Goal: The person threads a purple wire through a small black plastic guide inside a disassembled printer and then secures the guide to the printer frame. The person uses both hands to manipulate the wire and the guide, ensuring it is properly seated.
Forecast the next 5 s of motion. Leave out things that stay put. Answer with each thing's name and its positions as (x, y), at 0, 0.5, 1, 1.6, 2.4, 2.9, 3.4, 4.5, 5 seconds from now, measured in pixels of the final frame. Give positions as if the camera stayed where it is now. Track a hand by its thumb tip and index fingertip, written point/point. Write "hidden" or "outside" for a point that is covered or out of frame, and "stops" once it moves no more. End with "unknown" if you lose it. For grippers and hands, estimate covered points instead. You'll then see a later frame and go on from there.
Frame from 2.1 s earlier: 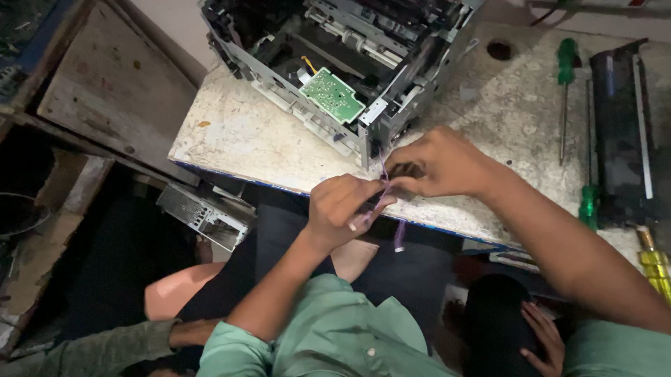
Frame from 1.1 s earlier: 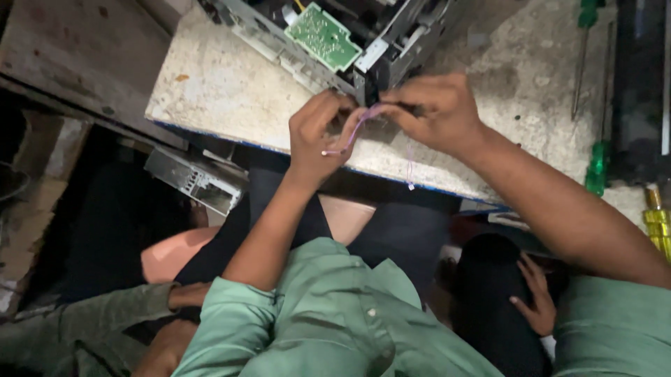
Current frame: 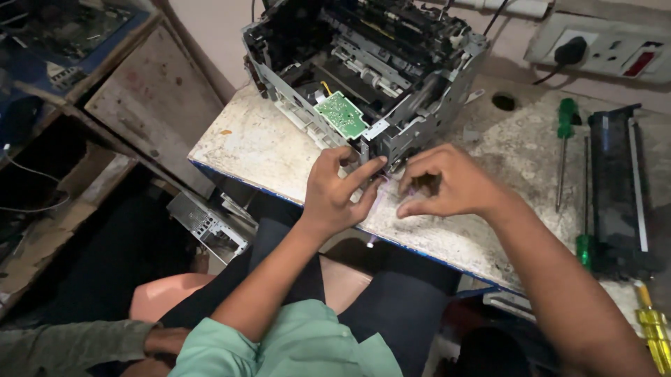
purple wire with white connectors: (386, 197) (387, 201) (382, 193) (375, 179) (408, 208) (394, 201) stops
small black plastic guide: (384, 168) (386, 165) (378, 145) (378, 149) (414, 174) (408, 172) (403, 168) (388, 158) (390, 159)
left hand: (377, 185)/(383, 159) (374, 185)/(381, 160) (376, 168)/(359, 146) (378, 172)/(361, 133) (369, 181)/(361, 155) (361, 172)/(353, 150) (357, 174)/(356, 159) (382, 174)/(364, 160) (384, 174)/(367, 161)
right hand: (406, 214)/(408, 194) (384, 173)/(394, 160) (383, 155)/(384, 138) (381, 151)/(388, 144) (417, 183)/(414, 169) (401, 175)/(407, 170) (405, 173)/(410, 166) (393, 162)/(393, 154) (392, 162)/(398, 155)

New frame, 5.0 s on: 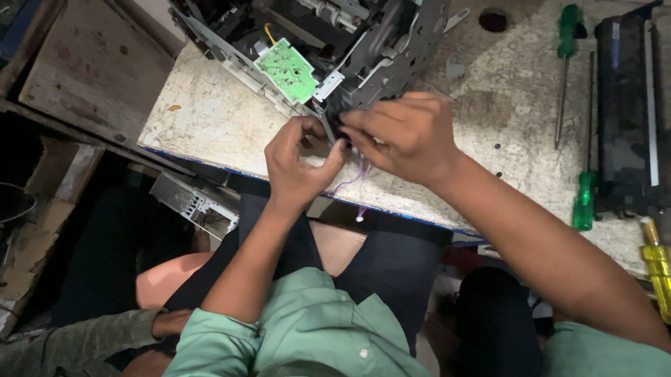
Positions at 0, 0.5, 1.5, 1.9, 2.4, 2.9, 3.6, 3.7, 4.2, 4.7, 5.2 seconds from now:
purple wire with white connectors: (359, 178) (357, 179) (347, 173) (340, 174) (337, 174) (372, 192) (352, 169) (355, 178) (355, 186) (346, 180) (346, 191)
small black plastic guide: (342, 126) (343, 123) (351, 127) (348, 132) (350, 133) (386, 141) (458, 55) (379, 117) (357, 143) (354, 133) (372, 112)
left hand: (343, 141)/(319, 129) (341, 142)/(325, 134) (347, 151)/(328, 132) (346, 158)/(323, 135) (343, 158)/(321, 135) (336, 159)/(327, 150) (350, 173)/(355, 163) (338, 172)/(338, 166) (334, 151)/(319, 147) (322, 147)/(315, 143) (345, 190)/(355, 159)
right hand: (346, 128)/(350, 120) (344, 128)/(350, 123) (343, 143)/(352, 119) (333, 134)/(341, 126) (329, 144)/(343, 123) (392, 131)/(405, 118) (518, 34)/(533, 12) (404, 102)/(431, 96) (352, 159)/(354, 136) (346, 148)/(353, 118) (367, 120)/(393, 91)

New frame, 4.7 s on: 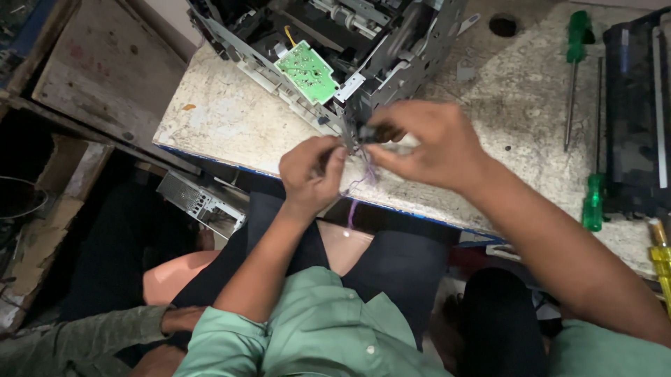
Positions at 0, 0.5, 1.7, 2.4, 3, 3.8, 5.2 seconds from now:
purple wire with white connectors: (366, 178) (365, 189) (369, 199) (371, 202) (374, 201) (373, 197) (362, 178)
small black plastic guide: (377, 133) (398, 113) (358, 125) (358, 127) (367, 134) (369, 129) (401, 106)
left hand: (343, 146)/(337, 143) (364, 189)/(374, 159) (370, 196)/(380, 182) (373, 197)/(381, 184) (375, 196)/(384, 181) (373, 194)/(383, 180) (356, 151)/(339, 139)
right hand: (369, 147)/(377, 118) (392, 120)/(419, 93) (361, 128)/(361, 114) (373, 133)/(358, 116) (386, 138)/(379, 133) (394, 131)/(382, 130) (409, 125)/(418, 100)

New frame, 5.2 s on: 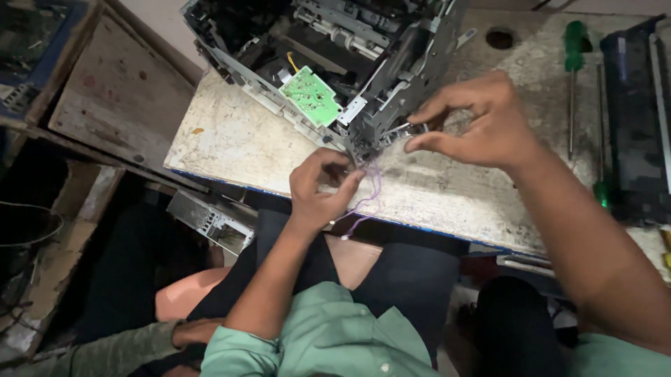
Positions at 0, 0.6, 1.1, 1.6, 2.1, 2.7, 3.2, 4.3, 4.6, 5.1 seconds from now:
small black plastic guide: (404, 128) (373, 157) (366, 159) (361, 165) (358, 173) (370, 170) (380, 145) (379, 134) (385, 141) (380, 152)
left hand: (361, 172)/(344, 161) (347, 178)/(345, 164) (338, 176)/(337, 163) (344, 176)/(337, 163) (353, 181)/(332, 166) (354, 177)/(345, 167) (343, 170)/(330, 154) (352, 163)/(340, 149) (350, 161)/(342, 146) (346, 160)/(342, 149)
right hand: (412, 145)/(420, 121) (399, 155)/(399, 139) (390, 163)/(389, 145) (387, 174)/(386, 152) (382, 189)/(376, 168) (393, 181)/(395, 161) (396, 149)/(404, 132) (395, 146)/(402, 133) (402, 156)/(406, 138) (400, 166)/(399, 147)

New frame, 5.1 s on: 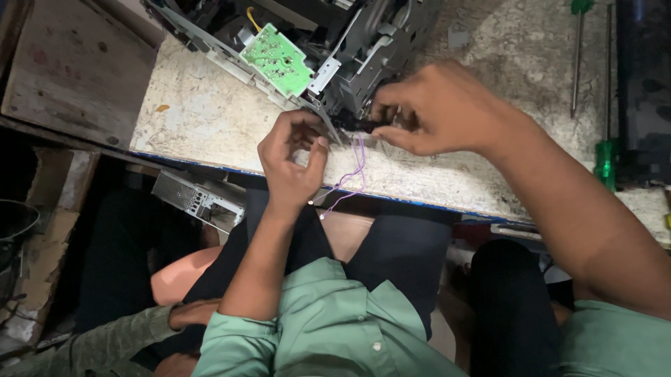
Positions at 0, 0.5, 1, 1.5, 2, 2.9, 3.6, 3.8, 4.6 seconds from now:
left hand: (321, 135)/(315, 122) (319, 135)/(319, 123) (323, 139)/(321, 132) (325, 144)/(320, 136) (325, 144)/(319, 139) (326, 145)/(322, 142) (332, 145)/(327, 140) stops
right hand: (382, 139)/(381, 117) (388, 141)/(386, 124) (384, 134)/(377, 122) (390, 133)/(385, 124) (389, 134)/(390, 131) (381, 138)/(381, 135) (402, 124)/(408, 116) (405, 118)/(417, 115) (392, 114)/(401, 106)

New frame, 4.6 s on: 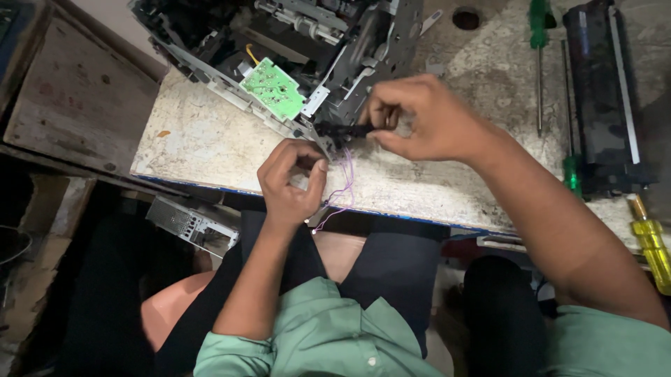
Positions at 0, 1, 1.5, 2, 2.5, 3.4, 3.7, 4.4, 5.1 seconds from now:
small black plastic guide: (346, 131) (341, 134) (329, 136) (332, 129) (324, 135) (330, 130) (332, 127) (328, 129) (330, 124)
left hand: (322, 158)/(316, 156) (305, 163)/(310, 148) (298, 169)/(300, 165) (321, 164)/(306, 163) (331, 155)/(308, 159) (337, 154)/(310, 152) (334, 152)/(315, 146) (331, 150)/(316, 146) (331, 146)/(312, 148)
right hand: (375, 133)/(382, 126) (365, 120)/(389, 142) (352, 125)/(376, 144) (343, 134)/(360, 140) (332, 138)/(336, 139) (326, 147)/(352, 119) (325, 145)/(353, 112) (326, 143)/(322, 119) (322, 139)/(349, 84)

